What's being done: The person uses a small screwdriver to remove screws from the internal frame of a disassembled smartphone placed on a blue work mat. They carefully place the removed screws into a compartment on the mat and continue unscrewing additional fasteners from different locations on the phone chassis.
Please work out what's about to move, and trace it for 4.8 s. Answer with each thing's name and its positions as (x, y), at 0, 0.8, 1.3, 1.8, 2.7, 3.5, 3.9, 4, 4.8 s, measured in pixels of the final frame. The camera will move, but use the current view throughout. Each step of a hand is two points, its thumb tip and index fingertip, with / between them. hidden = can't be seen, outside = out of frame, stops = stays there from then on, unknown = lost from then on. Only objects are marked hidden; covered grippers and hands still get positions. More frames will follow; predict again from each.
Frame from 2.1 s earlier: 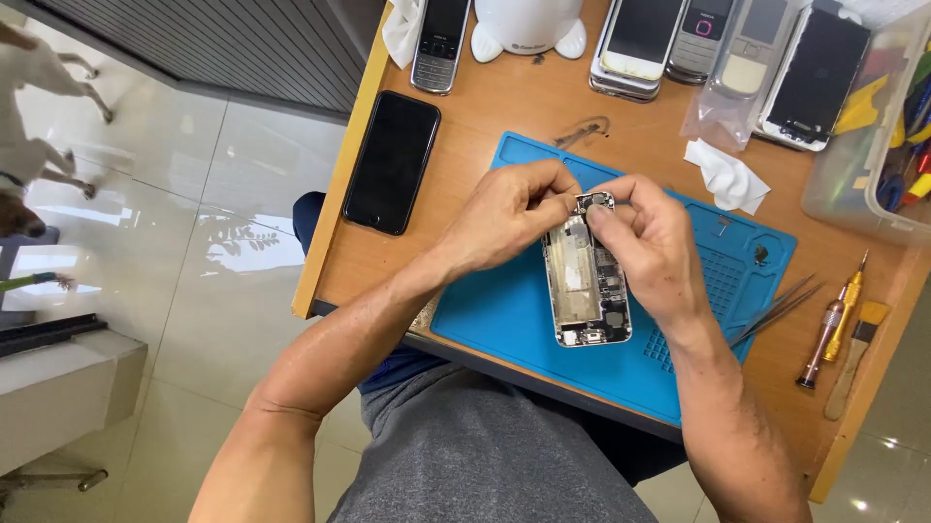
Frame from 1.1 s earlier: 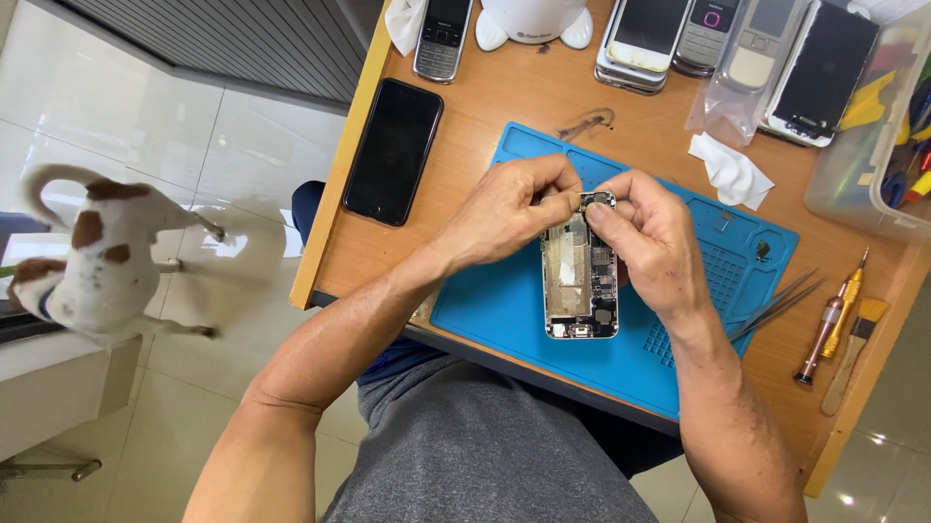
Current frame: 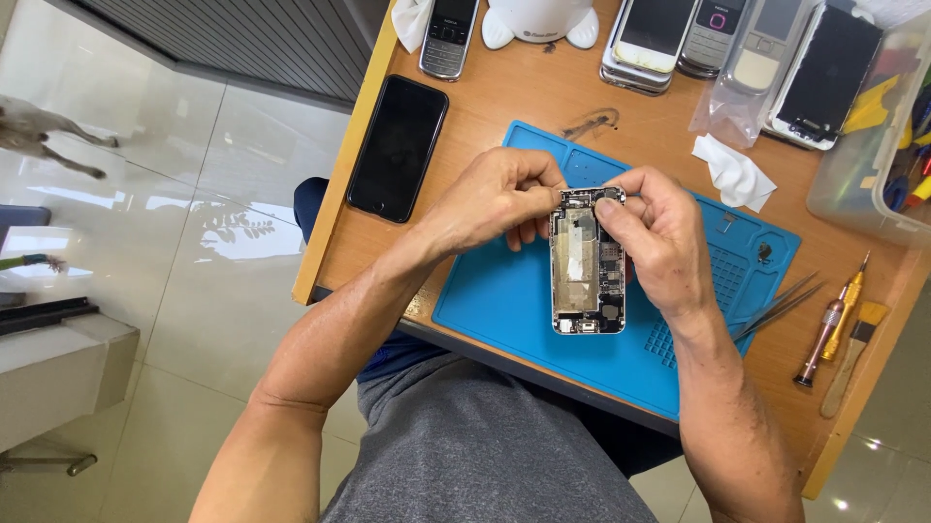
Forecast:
opened smartphone chassis: (589, 260) (586, 260) (581, 271) (556, 275) (559, 266) stops
black-handled precision screwdriver: hidden hidden hidden (629, 217) (666, 200) (728, 179) (706, 181) (702, 178) (691, 180)
left hand: (553, 202)/(563, 212) (551, 204)/(558, 213) (537, 222)/(542, 236) (500, 264)/(482, 264) (534, 286)/(528, 301) (552, 305)/(535, 310) stops
right hand: (603, 205)/(594, 199) (606, 209)/(596, 203) (588, 215)/(581, 205) (634, 204)/(632, 203) (661, 218)/(682, 221) (746, 180)/(742, 162) (717, 176)/(715, 167) (714, 173)/(711, 165) (701, 176)/(696, 167)

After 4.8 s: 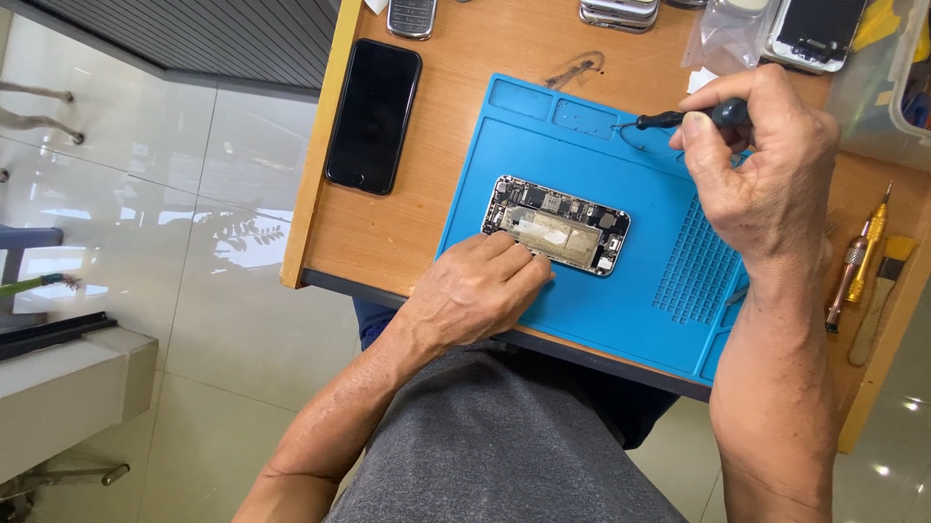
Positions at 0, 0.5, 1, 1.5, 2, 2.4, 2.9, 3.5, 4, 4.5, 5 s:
black-handled precision screwdriver: (685, 119) (686, 120) (678, 131) (671, 134) (663, 136) (662, 139) (663, 140) (659, 146) stops
left hand: (545, 267)/(529, 276) (551, 268)/(528, 277) (549, 147)/(557, 150) (550, 150)/(558, 157) (549, 153)/(550, 162) (544, 151)/(549, 160) stops
right hand: (695, 114)/(690, 104) (701, 114)/(694, 101) (711, 114)/(707, 112) (702, 114)/(698, 116) (693, 118)/(691, 120) (693, 123)/(690, 123) (695, 128)/(694, 125) (691, 135)/(690, 130) (688, 135)/(690, 131) (685, 135)/(687, 131) (677, 140)/(684, 137)

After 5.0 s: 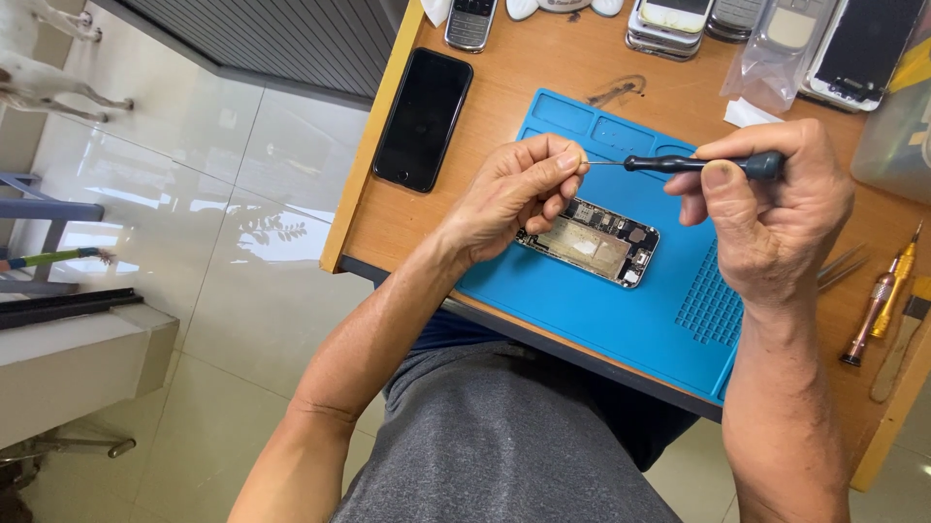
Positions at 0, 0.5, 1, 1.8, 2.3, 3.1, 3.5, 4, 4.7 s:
black-handled precision screwdriver: (685, 164) (684, 165) (685, 158) (609, 202) (595, 202) (591, 201) (573, 214) (564, 199) (557, 200)
left hand: (577, 157)/(579, 172) (576, 158)/(576, 173) (571, 153)/(576, 171) (532, 270)/(534, 257) (523, 266)/(530, 257) (520, 267)/(529, 260) (524, 264)/(535, 245) stops
right hand: (710, 157)/(716, 156) (709, 156)/(714, 156) (714, 147)/(713, 143) (620, 195)/(627, 190) (598, 199)/(607, 191) (596, 198)/(605, 189) (572, 216)/(576, 200) (567, 179)/(574, 170) (574, 179)/(599, 194)

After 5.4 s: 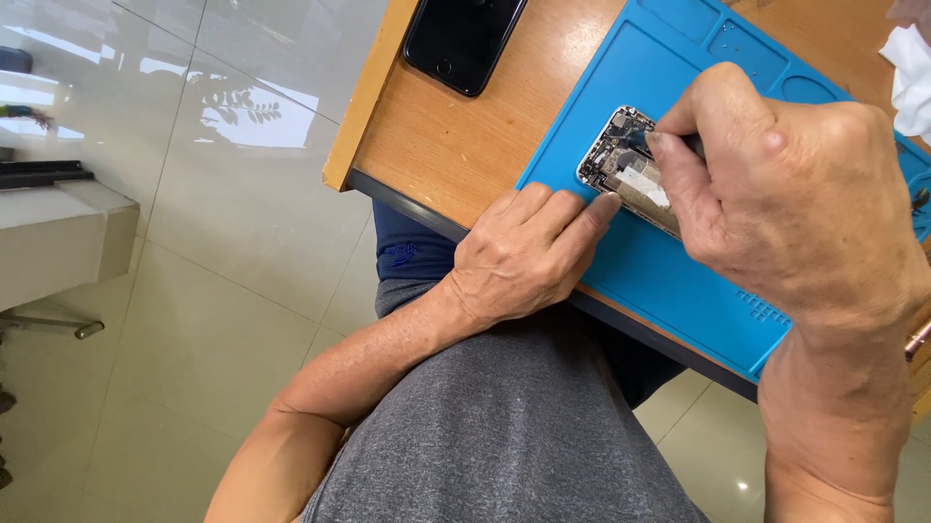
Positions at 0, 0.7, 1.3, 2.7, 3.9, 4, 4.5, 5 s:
opened smartphone chassis: (652, 177) (651, 178) (651, 178) (652, 178) (658, 180) (658, 179) (662, 180) (672, 189)
black-handled precision screwdriver: (652, 144) (653, 140) (656, 140) (667, 136) (700, 136) (701, 136) (720, 133) (771, 113)
left hand: (601, 218)/(610, 196) (602, 220)/(611, 196) (599, 218)/(609, 194) (602, 224)/(609, 197) (601, 224)/(610, 197) (602, 223)/(611, 196) (607, 222)/(615, 192) (616, 100)/(630, 116)
right hand: (666, 126)/(698, 140) (657, 115)/(722, 144) (666, 112)/(722, 140) (660, 141)/(689, 101) (709, 111)/(757, 133) (708, 111)/(756, 138) (712, 113)/(760, 129) (780, 89)/(805, 103)

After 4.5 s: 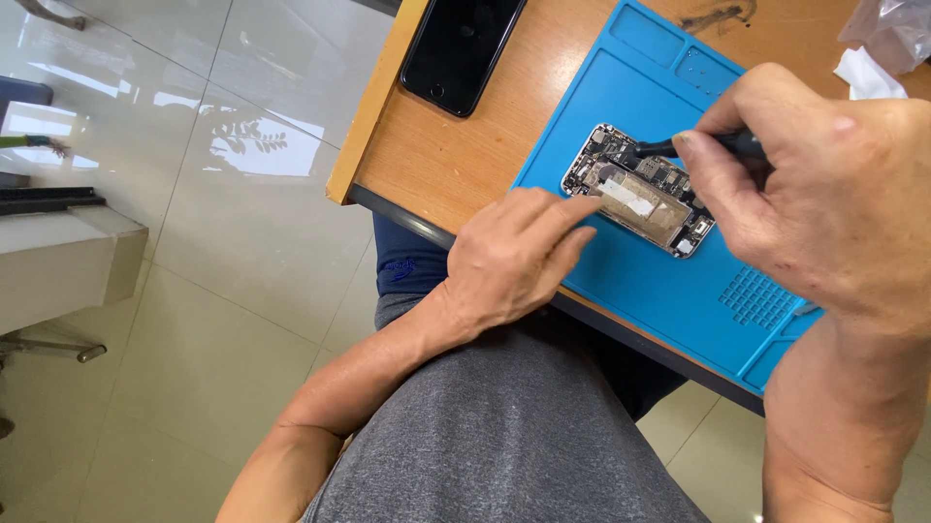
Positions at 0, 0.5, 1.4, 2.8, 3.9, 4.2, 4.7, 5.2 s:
black-handled precision screwdriver: (689, 147) (730, 127) (726, 126) (721, 126) stops
left hand: (591, 230)/(597, 201) (591, 117)/(607, 132) (594, 126)/(610, 139) (584, 130)/(600, 145) stops
right hand: (682, 129)/(725, 142) (736, 105)/(759, 117) (731, 104)/(757, 117) (723, 107)/(751, 111) stops

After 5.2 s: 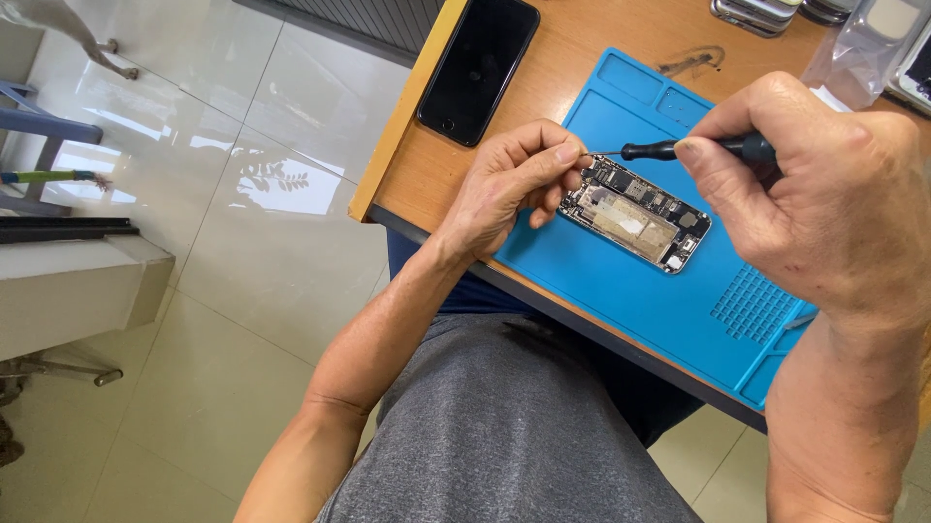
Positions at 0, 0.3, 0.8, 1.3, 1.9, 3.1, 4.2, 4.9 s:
black-handled precision screwdriver: (685, 150) (686, 150) (687, 152) (654, 163) (646, 164) (623, 175) (614, 173) (615, 174)
left hand: (573, 152)/(584, 165) (573, 153)/(585, 163) (553, 180)/(560, 198) (585, 251)/(584, 242) (575, 250)/(579, 242) (577, 246)/(589, 227) stops
right hand: (686, 132)/(710, 138) (688, 132)/(710, 138) (687, 135)/(711, 143) (656, 154)/(681, 151) (640, 154)/(665, 152) (618, 172)/(644, 156) (622, 159)/(648, 176) (622, 158)/(694, 193)

